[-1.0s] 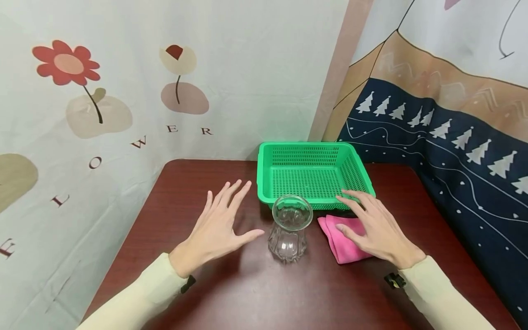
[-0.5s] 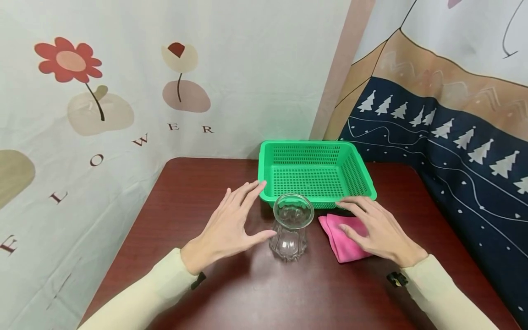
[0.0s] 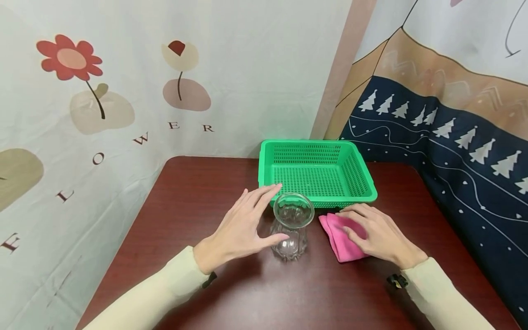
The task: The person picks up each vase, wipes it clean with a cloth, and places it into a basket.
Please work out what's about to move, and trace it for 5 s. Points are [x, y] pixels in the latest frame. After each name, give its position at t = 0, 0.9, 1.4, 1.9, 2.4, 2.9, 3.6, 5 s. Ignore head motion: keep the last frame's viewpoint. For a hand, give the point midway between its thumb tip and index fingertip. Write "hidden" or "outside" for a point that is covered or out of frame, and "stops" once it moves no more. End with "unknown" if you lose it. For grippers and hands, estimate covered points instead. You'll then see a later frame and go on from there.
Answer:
right hand: [336, 225] [336, 226] [335, 232] [330, 240] stops

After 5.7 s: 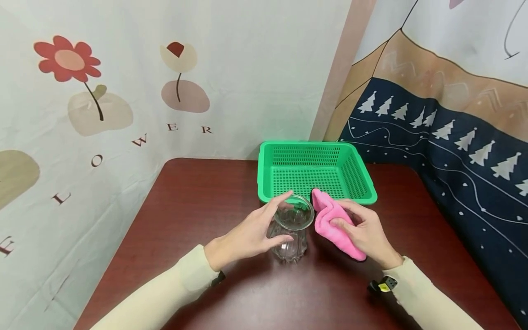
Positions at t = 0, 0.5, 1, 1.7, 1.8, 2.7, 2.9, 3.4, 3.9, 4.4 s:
pink cloth: [335, 226] [319, 229] [313, 231] [313, 235] [314, 238] [321, 247] [320, 248] [318, 247] [318, 246] [317, 240]
right hand: [323, 214] [308, 213] [299, 223] [298, 224] [298, 226] [303, 244] [302, 243] [299, 241] [298, 238] [298, 232]

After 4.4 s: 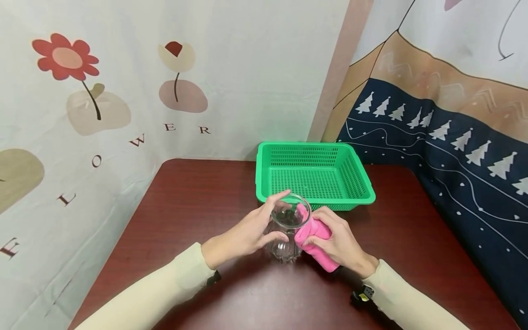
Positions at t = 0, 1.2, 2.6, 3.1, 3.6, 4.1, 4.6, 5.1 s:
pink cloth: [316, 240] [317, 234] [319, 237] [319, 239] [320, 241] [320, 245] [321, 248] [322, 250]
right hand: [297, 232] [303, 218] [299, 224] [299, 228] [299, 232] [300, 240] [299, 245] [299, 248]

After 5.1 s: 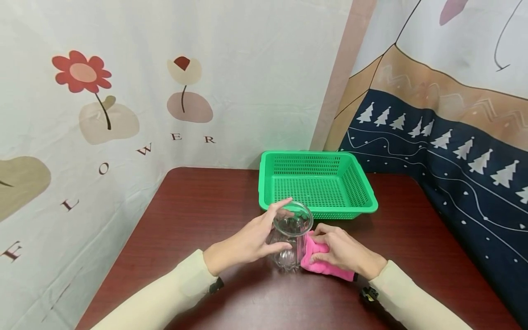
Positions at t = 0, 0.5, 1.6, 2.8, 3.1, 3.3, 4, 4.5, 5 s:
pink cloth: [324, 257] [324, 258] [323, 258] [323, 254] [323, 250] [322, 248] [321, 243] stops
right hand: [301, 255] [303, 254] [301, 255] [301, 245] [301, 242] [301, 240] [303, 231] stops

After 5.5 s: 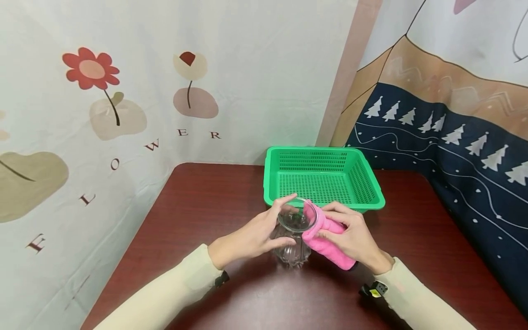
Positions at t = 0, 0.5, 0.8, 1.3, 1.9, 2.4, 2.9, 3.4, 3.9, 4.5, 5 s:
pink cloth: [328, 237] [327, 239] [327, 240] [327, 242] [328, 248] stops
right hand: [307, 226] [306, 229] [305, 232] [305, 237] [306, 243] [307, 248] [304, 250] [305, 252] [305, 251] [302, 251] [304, 243]

